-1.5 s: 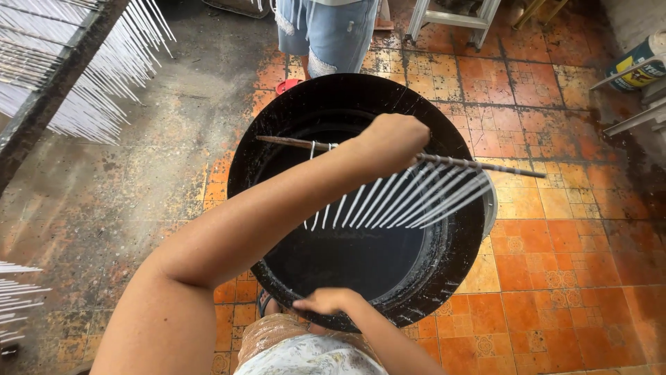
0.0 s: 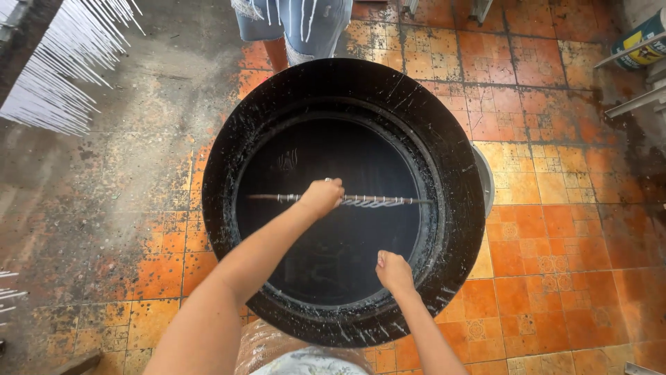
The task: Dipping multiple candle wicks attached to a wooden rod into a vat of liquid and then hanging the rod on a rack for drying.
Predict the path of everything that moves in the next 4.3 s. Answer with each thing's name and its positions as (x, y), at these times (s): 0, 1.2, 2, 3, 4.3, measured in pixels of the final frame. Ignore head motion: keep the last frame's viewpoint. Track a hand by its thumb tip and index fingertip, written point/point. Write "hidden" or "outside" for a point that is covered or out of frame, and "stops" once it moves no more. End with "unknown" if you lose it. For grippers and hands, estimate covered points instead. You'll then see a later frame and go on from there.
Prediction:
wooden rod with many white wicks: (338, 199) (373, 201) (361, 197) (350, 182) (335, 212)
left hand: (340, 202)/(337, 197) (375, 207)/(377, 199) (366, 201)/(360, 191) (362, 187)/(355, 180) (339, 214)/(334, 210)
right hand: (384, 263)/(385, 268) (418, 213)/(419, 199) (399, 209)/(399, 194) (450, 200)/(453, 190) (353, 280)/(357, 290)

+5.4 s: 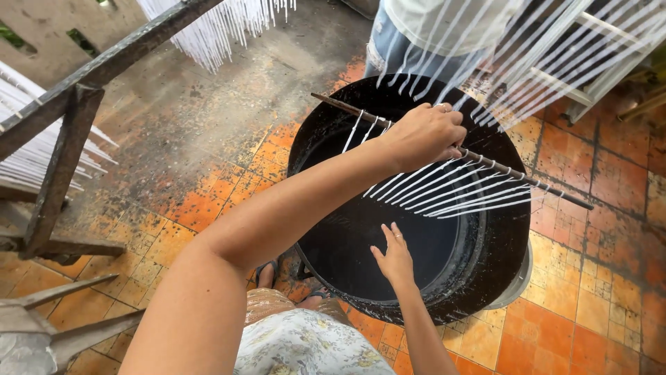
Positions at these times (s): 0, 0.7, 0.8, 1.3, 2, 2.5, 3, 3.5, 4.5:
wooden rod with many white wicks: (447, 149) outside outside outside outside outside outside outside (1, 40)
left hand: (457, 155)/(453, 146) (308, 19)/outside outside outside outside outside outside outside (7, 36)/outside
right hand: (374, 249)/(384, 229) (322, 224)/(350, 205) (304, 212)/(337, 197) (186, 163)/(196, 144) outside outside outside/(53, 4) (55, 4)/(53, 10) (62, 11)/(59, 15)

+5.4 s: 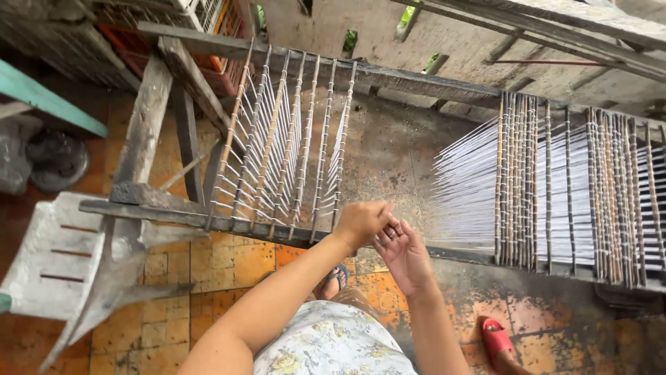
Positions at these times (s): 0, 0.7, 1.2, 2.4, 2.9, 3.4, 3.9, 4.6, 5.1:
left hand: (392, 214)/(380, 218) (198, 189)/(217, 158) (230, 192)/(236, 187) outside outside outside outside outside outside
right hand: (405, 222)/(389, 218) (243, 210)/(242, 175) (237, 232)/(235, 203) outside outside outside outside outside outside

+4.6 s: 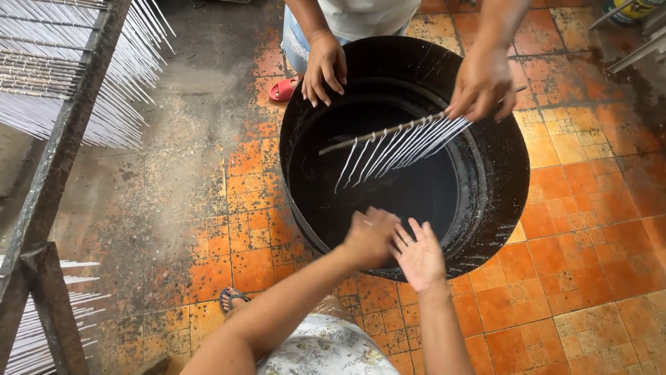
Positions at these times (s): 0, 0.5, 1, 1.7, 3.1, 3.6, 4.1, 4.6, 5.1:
left hand: (387, 238)/(395, 223) (311, 218)/(312, 188) (67, 326)/(55, 295) outside outside unknown
right hand: (427, 222)/(412, 215) (340, 233)/(338, 253) (26, 319)/(13, 272) outside outside (43, 366)/(25, 343) outside/(155, 370) outside outside

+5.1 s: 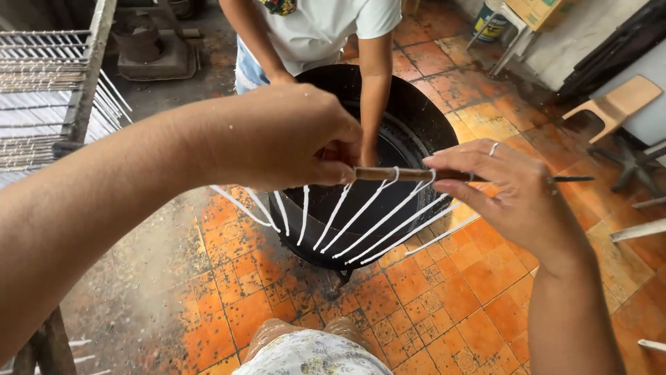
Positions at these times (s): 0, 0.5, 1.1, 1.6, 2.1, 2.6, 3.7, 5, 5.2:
brown wooden rod with widely spaced white wicks: (338, 173) (432, 64) (474, 53) (399, 74) (355, 152) (352, 195) (353, 173) (420, 107) (417, 110)
left hand: (346, 179)/(338, 178) (440, 61)/(432, 64) (477, 62)/(474, 57) (396, 77)/(395, 73) (353, 154)/(354, 154) (341, 200)/(346, 198) (347, 176)/(346, 175) (399, 114)/(393, 109) (395, 115)/(391, 113)
right hand: (437, 192)/(428, 165) (517, 70)/(512, 52) (528, 48)/(524, 36) (450, 119)/(447, 110) (403, 174)/(398, 170) (388, 195)/(384, 188) (399, 175)/(396, 167) (438, 107)/(432, 102) (435, 109)/(428, 105)

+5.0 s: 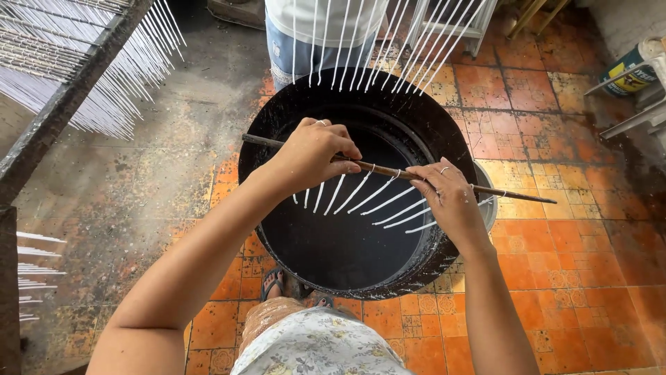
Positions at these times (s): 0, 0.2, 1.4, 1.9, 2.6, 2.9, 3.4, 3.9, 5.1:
brown wooden rod with widely spaced white wicks: (387, 172) (384, 173) (362, 146) (337, 217) (339, 223) (345, 187) (380, 134) (374, 161) (380, 174)
left hand: (356, 169)/(355, 160) (355, 168)/(352, 163) (342, 148)/(340, 143) (320, 217)/(320, 215) (321, 220)/(320, 218) (331, 189)/(331, 182) (350, 134)/(349, 128) (334, 150)/(336, 136) (345, 172)/(342, 162)
right hand: (411, 181)/(409, 171) (407, 182)/(404, 172) (388, 155)/(385, 149) (356, 222)/(356, 218) (357, 231)/(358, 226) (373, 199)/(374, 193) (416, 151)/(418, 142) (415, 172)/(416, 166) (418, 183)/(418, 179)

